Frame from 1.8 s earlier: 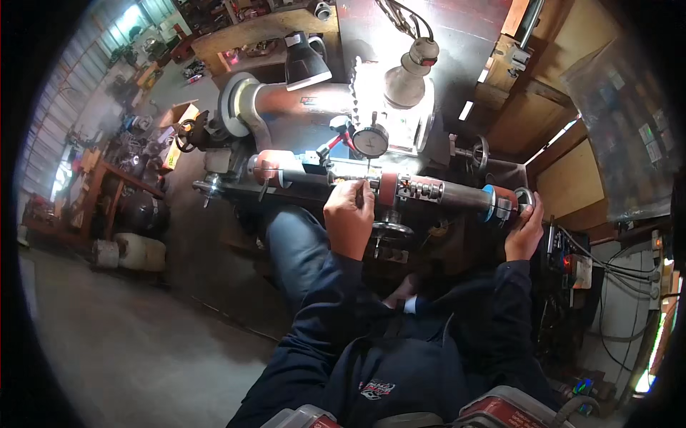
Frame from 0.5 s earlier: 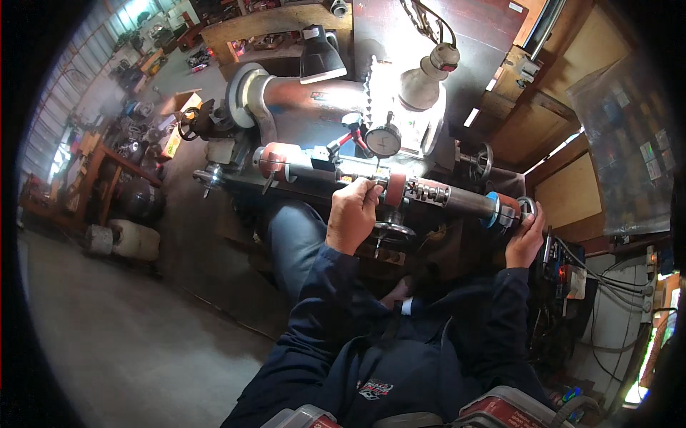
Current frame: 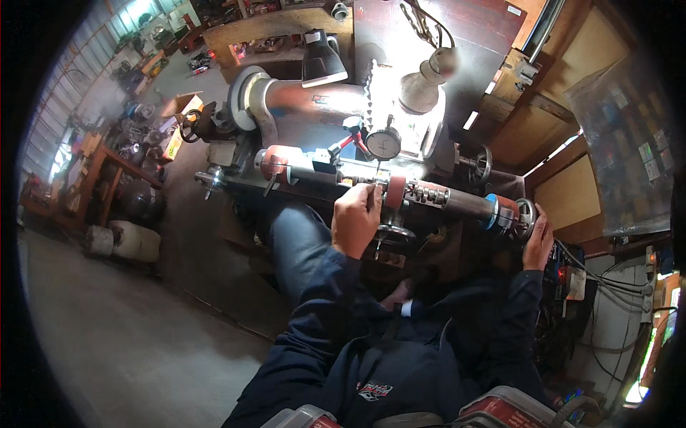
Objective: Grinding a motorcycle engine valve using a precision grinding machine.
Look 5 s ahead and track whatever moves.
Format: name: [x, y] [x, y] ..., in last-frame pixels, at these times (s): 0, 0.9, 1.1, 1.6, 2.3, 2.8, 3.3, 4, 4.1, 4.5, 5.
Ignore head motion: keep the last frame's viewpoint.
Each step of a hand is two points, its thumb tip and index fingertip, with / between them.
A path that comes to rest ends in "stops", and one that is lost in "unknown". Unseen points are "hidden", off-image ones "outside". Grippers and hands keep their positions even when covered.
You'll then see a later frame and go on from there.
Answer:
left hand: [380, 189]/[375, 189] [438, 271]/[431, 267] [436, 272]/[430, 267] [441, 265]/[437, 260] [365, 186]/[363, 181] [377, 186]/[374, 185] [377, 185]/[374, 186] [379, 189]/[374, 189] [381, 185]/[376, 187] [447, 252]/[444, 248] [453, 267]/[445, 264]
right hand: [540, 218]/[538, 207] [542, 221]/[541, 217] [537, 206]/[534, 206] [519, 229]/[516, 227] [517, 231]/[516, 226] [517, 223]/[515, 222] [517, 222]/[517, 220] [517, 225]/[517, 223] [518, 224]/[516, 222] [524, 240]/[523, 235] [545, 216]/[541, 215]

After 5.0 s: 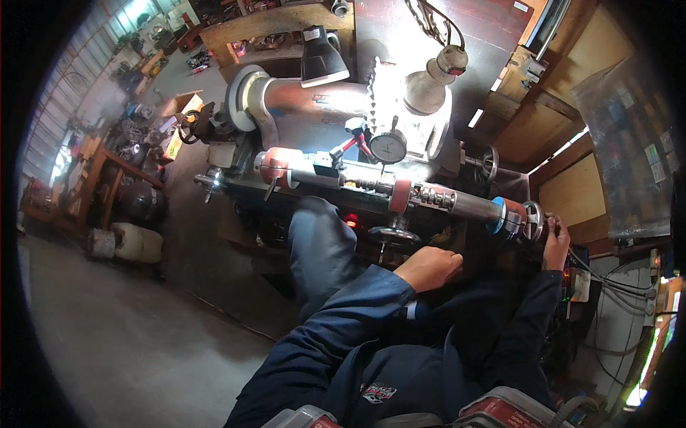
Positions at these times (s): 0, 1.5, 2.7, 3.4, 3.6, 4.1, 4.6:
thin metal hand tool: hidden [369, 184] hidden [374, 194] [373, 197] [373, 222] [370, 180]
left hand: [458, 271]/[450, 267] [368, 188]/[367, 182] [378, 190]/[376, 185] [380, 194]/[377, 194] [377, 197]/[381, 200] [356, 204]/[362, 209] [373, 185]/[369, 182]
right hand: [551, 218]/[547, 216] [532, 229]/[531, 228] [517, 240]/[528, 231] [527, 192]/[535, 188] [528, 196]/[535, 192] [532, 229]/[541, 218] [508, 232]/[520, 228]

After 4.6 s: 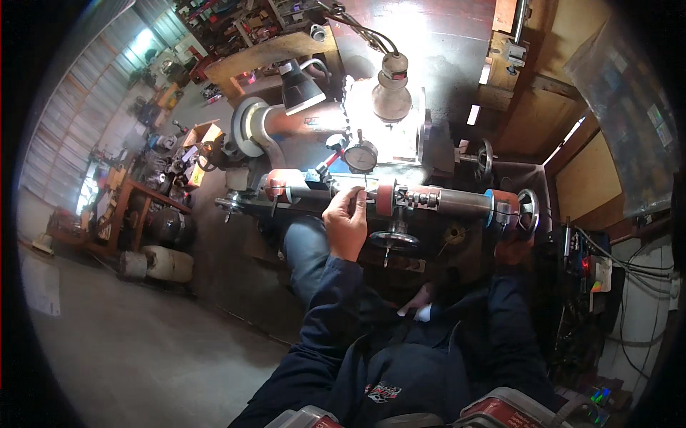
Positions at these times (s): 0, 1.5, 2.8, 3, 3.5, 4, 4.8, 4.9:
chrome handwheel with crank handle: [527, 212] [521, 199] [525, 207] [523, 212] [525, 203] [524, 208] stops
thin metal hand tool: [360, 189] [374, 216] [392, 199] [390, 203] [387, 229] [383, 211] [394, 197] [391, 200]
left hand: [363, 193]/[360, 191] [359, 209]/[364, 213] [396, 204]/[390, 203] [395, 204]/[391, 206] [390, 211]/[395, 212] [388, 204]/[384, 204] [395, 203]/[389, 200] [396, 208]/[391, 207]
right hand: [513, 225]/[527, 220] [525, 195]/[529, 186] [533, 206]/[545, 189] [532, 171]/[543, 158] [526, 200]/[535, 181] [523, 218]/[535, 197] [514, 225]/[532, 210] [513, 227]/[533, 212]

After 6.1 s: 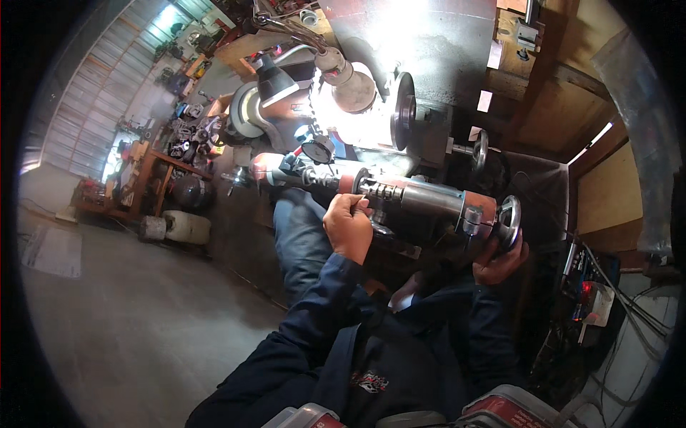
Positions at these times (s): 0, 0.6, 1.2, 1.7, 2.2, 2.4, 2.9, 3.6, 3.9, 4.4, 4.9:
chrome handwheel with crank handle: [508, 223] [509, 223] [516, 223] [512, 220] [509, 222] [509, 222] [509, 222] [509, 222] [509, 222] [509, 222] [529, 222]
blue and black handheld rotary tool: hidden hidden hidden hidden hidden hidden hidden [546, 286] [392, 248] [273, 210] [279, 187]
thin metal hand tool: [363, 205] [370, 211] [357, 282] [377, 292] hidden hidden hidden hidden hidden hidden hidden
left hand: [360, 199]/[361, 201] [362, 202]/[369, 199] [379, 237]/[380, 247] [412, 262]/[418, 269] [408, 278]/[419, 275] [409, 270]/[413, 275] [419, 281]/[416, 280] [415, 264]/[424, 243] [399, 252]/[415, 243] [271, 214]/[281, 189] [289, 189]/[278, 174]
right hand: [494, 238]/[517, 233] [490, 234]/[504, 231] [505, 233]/[519, 221] [548, 234]/[548, 227] [504, 274]/[530, 266] [501, 311]/[521, 311] [573, 368]/[575, 376] [531, 310]/[550, 292] [410, 284]/[418, 257] [539, 248]/[542, 228] [546, 240]/[546, 236]

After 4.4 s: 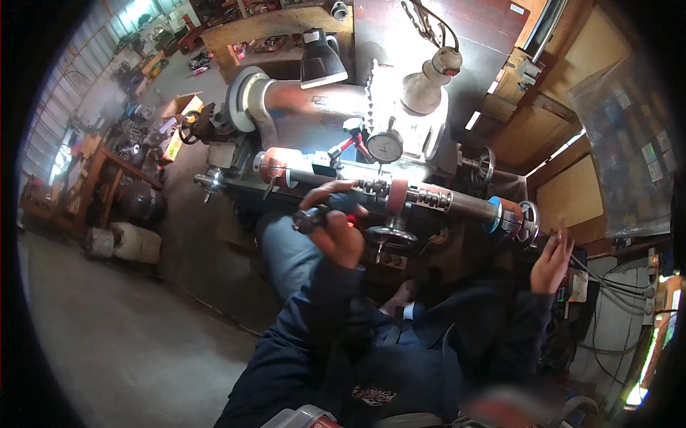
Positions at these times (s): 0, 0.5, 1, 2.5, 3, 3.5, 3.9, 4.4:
blue and black handheld rotary tool: [327, 212] [313, 187] [326, 186] [356, 201] [333, 195] stops
left hand: [335, 216]/[332, 187] [331, 189]/[309, 171] [347, 188]/[333, 172] [382, 195]/[362, 180] [360, 193]/[334, 179] [352, 196]/[328, 181] stops
right hand: [549, 240]/[549, 224] [541, 236]/[539, 233] [540, 202]/[532, 208] [534, 223]/[539, 210] [537, 215]/[535, 210] [538, 240]/[537, 236] [538, 205]/[534, 204] [528, 236]/[525, 237]

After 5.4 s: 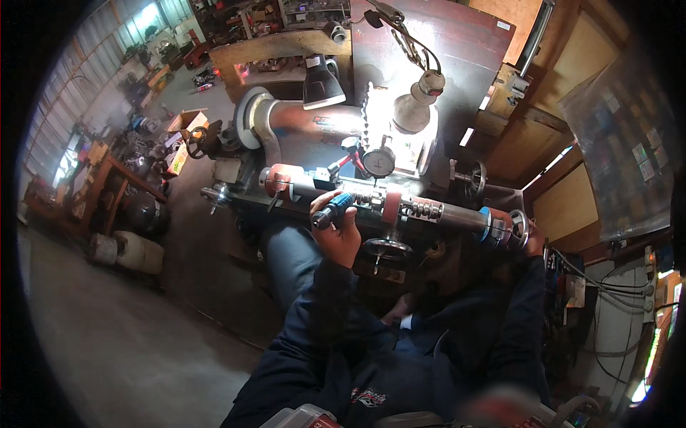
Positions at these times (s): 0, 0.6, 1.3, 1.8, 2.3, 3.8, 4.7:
blue and black handheld rotary tool: [332, 210] [354, 206] [339, 218] [430, 289] [439, 288] hidden hidden
thin metal hand tool: hidden hidden hidden hidden hidden [505, 293] [401, 190]
left hand: [355, 208]/[334, 195] [375, 206]/[358, 194] [362, 214]/[342, 202] [443, 291]/[442, 269] [446, 297]/[446, 275] [470, 299]/[478, 287] [409, 197]/[403, 194]
right hand: [520, 224]/[516, 220] [523, 219]/[521, 211] [525, 217]/[522, 215] [527, 252]/[526, 248] [522, 218]/[518, 217] [506, 287]/[495, 272] [518, 212]/[521, 209]

